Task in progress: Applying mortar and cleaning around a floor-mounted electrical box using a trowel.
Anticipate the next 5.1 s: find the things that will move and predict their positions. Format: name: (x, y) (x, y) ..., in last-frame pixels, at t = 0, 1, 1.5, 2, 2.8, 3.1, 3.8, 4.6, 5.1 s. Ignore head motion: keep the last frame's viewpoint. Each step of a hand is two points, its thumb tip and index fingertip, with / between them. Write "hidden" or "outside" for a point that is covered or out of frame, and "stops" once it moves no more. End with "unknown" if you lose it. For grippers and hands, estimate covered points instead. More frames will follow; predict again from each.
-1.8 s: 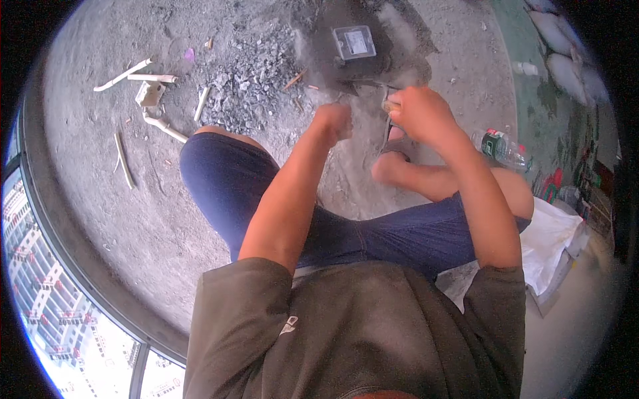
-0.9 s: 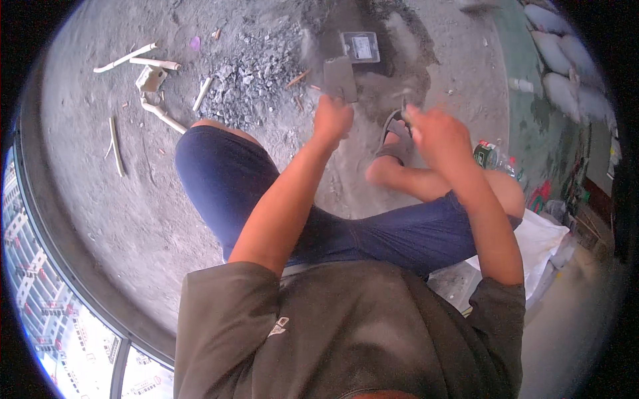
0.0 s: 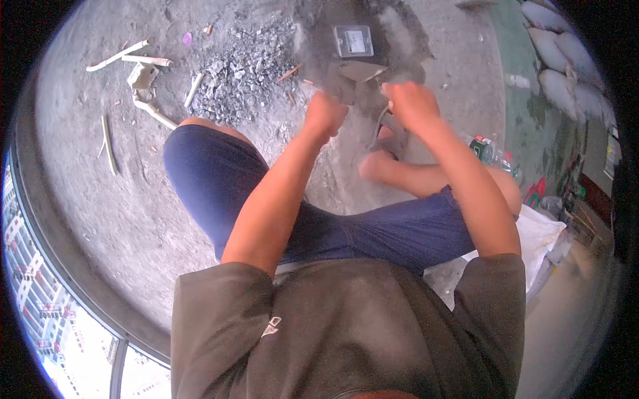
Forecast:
steel trowel with dark bent neck: (339, 88) (333, 88) (347, 88) (364, 95) (286, 66) (232, 12) (245, 20) (233, 27) (237, 25)
mortar-coated steel trowel: (363, 72) (373, 68) (395, 64) (385, 71) (346, 83) (333, 90) (340, 84) (323, 78) (332, 90)
left hand: (345, 108)/(338, 104) (329, 111)/(319, 110) (331, 112)/(324, 101) (340, 107)/(339, 92) (236, 86)/(238, 71) (221, 37)/(212, 29) (229, 43)/(217, 35) (217, 51)/(207, 43) (222, 49)/(211, 40)
right hand: (396, 104)/(389, 89) (423, 89)/(407, 74) (451, 73)/(432, 61) (446, 81)/(422, 68) (354, 106)/(357, 116) (320, 112)/(321, 120) (327, 115)/(337, 116) (321, 105)/(333, 109) (333, 116)/(343, 114)

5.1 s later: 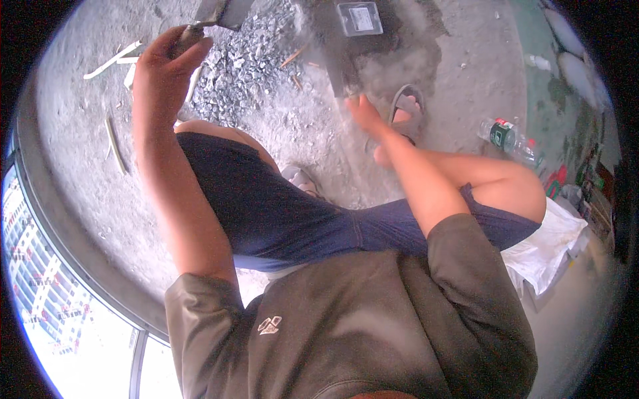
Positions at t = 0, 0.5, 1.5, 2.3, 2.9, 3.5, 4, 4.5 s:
steel trowel with dark bent neck: (222, 13) (224, 14) (229, 15) (233, 15) (238, 18) (251, 16) (252, 15) (184, 27)
mortar-coated steel trowel: (342, 72) (342, 66) (349, 67) (349, 67) (341, 63) (362, 80) (389, 53) (367, 56)
left hand: (207, 41)/(196, 32) (209, 42)/(199, 32) (214, 39)/(205, 29) (217, 38)/(203, 25) (220, 34)/(209, 24) (235, 28)/(226, 16) (234, 33)/(221, 21) (169, 79)/(162, 72)
right hand: (346, 99)/(357, 96) (344, 95)/(356, 95) (342, 95)/(352, 100) (350, 101)/(363, 100) (338, 93)/(352, 95) (359, 110)/(371, 111) (432, 71)/(433, 58) (401, 68)/(394, 54)

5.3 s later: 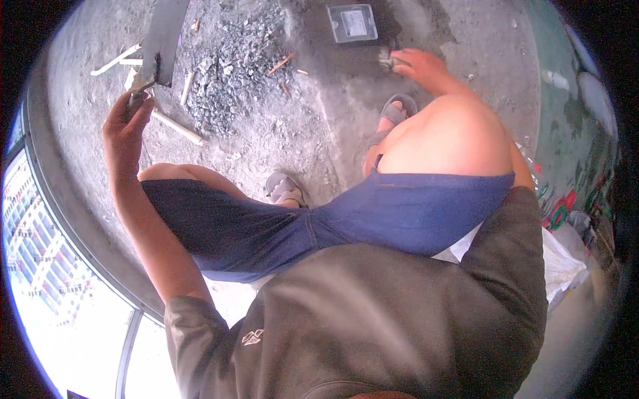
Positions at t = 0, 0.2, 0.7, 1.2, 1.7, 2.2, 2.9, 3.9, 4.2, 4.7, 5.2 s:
steel trowel with dark bent neck: (162, 48) (163, 49) (161, 55) (163, 51) (169, 46) (171, 45) (193, 34) stops
mortar-coated steel trowel: (361, 59) (362, 57) (374, 68) (406, 61) (402, 52) (399, 58) (406, 47) (392, 46) (391, 51) (396, 52) (405, 42)
left hand: (148, 102)/(144, 91) (149, 104)/(144, 93) (146, 108)/(142, 97) (148, 104)/(144, 94) (150, 100)/(147, 91) (153, 99)/(150, 90) (167, 87)/(163, 79) (171, 85)/(168, 77) (170, 86)/(166, 76) (172, 83)/(168, 76) (167, 86)/(164, 75)
right hand: (398, 69)/(395, 54) (397, 65)/(396, 51) (410, 76)/(406, 60) (442, 70)/(439, 55) (437, 60)/(432, 48) (435, 71)/(433, 58) (408, 75)/(416, 71) (395, 79)/(404, 72) (393, 84)/(404, 77) (396, 84)/(405, 77) (421, 71)/(429, 64)

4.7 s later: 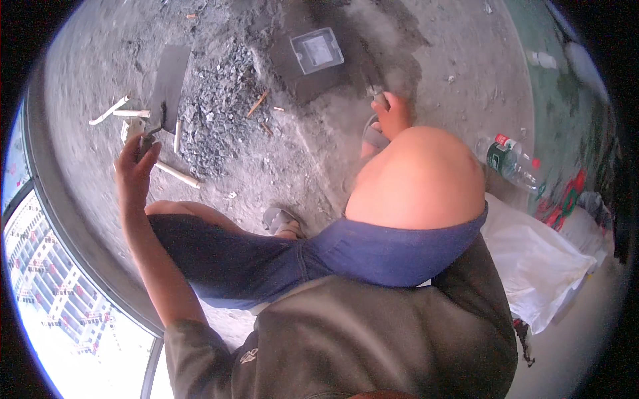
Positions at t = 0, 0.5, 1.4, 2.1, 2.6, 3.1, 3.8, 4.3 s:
steel trowel with dark bent neck: (169, 95) (165, 96) (165, 96) (162, 99) (159, 103) (150, 115) (147, 122) (146, 122)
mortar-coated steel trowel: (366, 70) (374, 57) (378, 66) (386, 69) (358, 92) (323, 94) (324, 13) (316, 11)
left hand: (155, 145)/(152, 138) (152, 148)/(148, 138) (150, 148)/(144, 136) (148, 152)/(144, 139) (148, 155)/(143, 143) (144, 168)/(138, 158) (143, 173)/(139, 165) (144, 176)/(138, 167)
right hand: (372, 104)/(382, 94) (395, 85)/(403, 74) (403, 94)/(410, 82) (428, 79)/(423, 65) (394, 113)/(390, 95) (356, 118)/(358, 102) (364, 8)/outside (348, 1)/outside

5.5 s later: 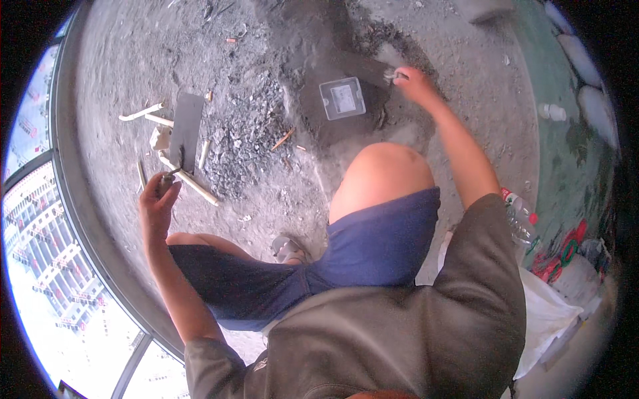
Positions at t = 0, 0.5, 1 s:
steel trowel with dark bent neck: (186, 138) (187, 133) (138, 136)
mortar-coated steel trowel: (366, 69) (367, 70) (425, 57)
left hand: (176, 184)/(172, 175) (177, 180)/(173, 170) (141, 182)/(145, 179)
right hand: (395, 81)/(395, 74) (394, 82)/(396, 75) (460, 71)/(452, 82)

